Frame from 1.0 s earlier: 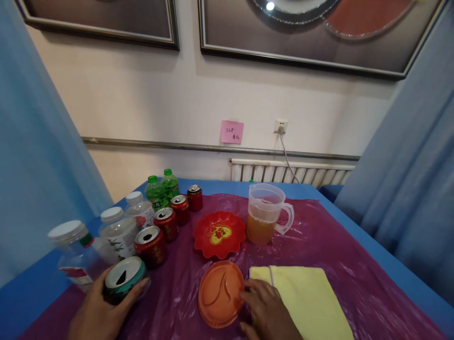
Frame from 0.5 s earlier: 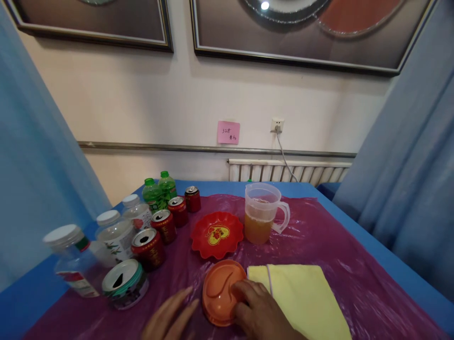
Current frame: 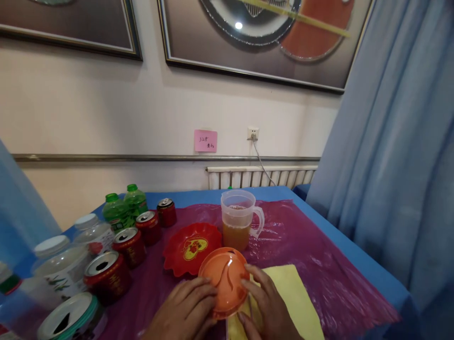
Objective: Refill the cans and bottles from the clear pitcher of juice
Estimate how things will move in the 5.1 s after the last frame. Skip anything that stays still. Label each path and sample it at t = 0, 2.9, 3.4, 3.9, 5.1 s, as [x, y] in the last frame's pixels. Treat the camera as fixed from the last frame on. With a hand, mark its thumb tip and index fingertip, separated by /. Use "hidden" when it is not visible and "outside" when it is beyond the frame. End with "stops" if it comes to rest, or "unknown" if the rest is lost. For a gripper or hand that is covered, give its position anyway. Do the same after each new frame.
orange pitcher lid: [223, 281] [231, 205] [234, 200] [234, 200] [244, 186]
clear pitcher of juice: [238, 221] [238, 221] [238, 221] [233, 222] [243, 209]
right hand: [247, 309]/[244, 287] [226, 205]/[223, 199] [240, 193]/[241, 183] unknown

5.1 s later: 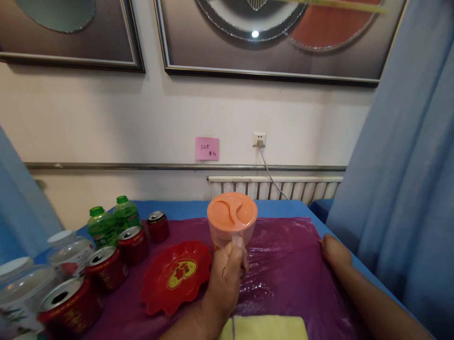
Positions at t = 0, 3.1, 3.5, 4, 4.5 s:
orange pitcher lid: [232, 212] [239, 225] stops
clear pitcher of juice: [231, 241] [227, 260] stops
left hand: [242, 237]/[243, 268] outside/[54, 310] [112, 221]/[122, 252] [96, 224]/[116, 263] [100, 226]/[124, 263]
right hand: [322, 239]/[324, 244] [159, 292]/[155, 288] [210, 231]/[192, 262] [215, 227]/[200, 257] [216, 228]/[199, 257]

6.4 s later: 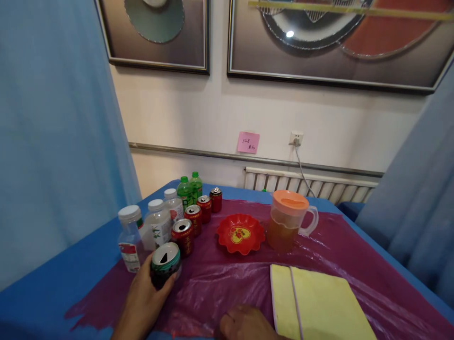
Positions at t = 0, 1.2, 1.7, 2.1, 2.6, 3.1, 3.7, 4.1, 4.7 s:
orange pitcher lid: [290, 201] [290, 201] [290, 201] [290, 201] [290, 201] [290, 201] [285, 196] [280, 170] [271, 199]
clear pitcher of juice: [286, 225] [286, 225] [286, 225] [286, 225] [286, 225] [286, 225] [282, 218] [279, 196] [281, 220]
teal green can: [166, 264] [238, 197] [238, 204] [238, 213] [247, 217] [238, 209] [236, 212] [235, 213] [241, 218]
left hand: [175, 269]/[162, 253] [250, 203]/[235, 194] [245, 212]/[237, 202] [247, 222]/[238, 210] [249, 229]/[246, 210] [244, 216]/[235, 205] [243, 219]/[235, 208] [241, 221]/[233, 208] [244, 230]/[239, 213]

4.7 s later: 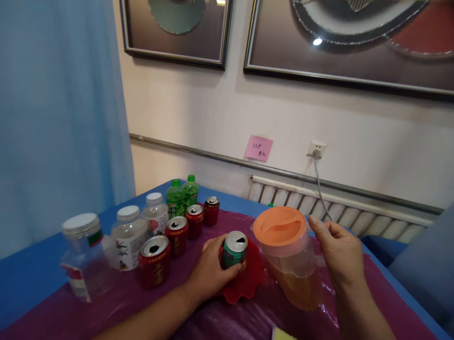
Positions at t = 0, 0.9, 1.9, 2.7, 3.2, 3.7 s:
orange pitcher lid: [280, 228] [275, 234] [270, 241] [268, 245] stops
clear pitcher of juice: [292, 266] [294, 275] [293, 283] [293, 287] stops
teal green can: [234, 250] [235, 255] [235, 257] [235, 259] stops
left hand: [237, 265]/[235, 239] [239, 271]/[236, 243] [241, 278]/[239, 246] [242, 280]/[239, 248] [240, 281]/[241, 252] [240, 283]/[242, 254]
right hand: [310, 217]/[322, 241] [304, 222]/[320, 247] [297, 227]/[315, 253] [293, 231]/[310, 254] [292, 233]/[311, 256] [291, 235]/[308, 256]

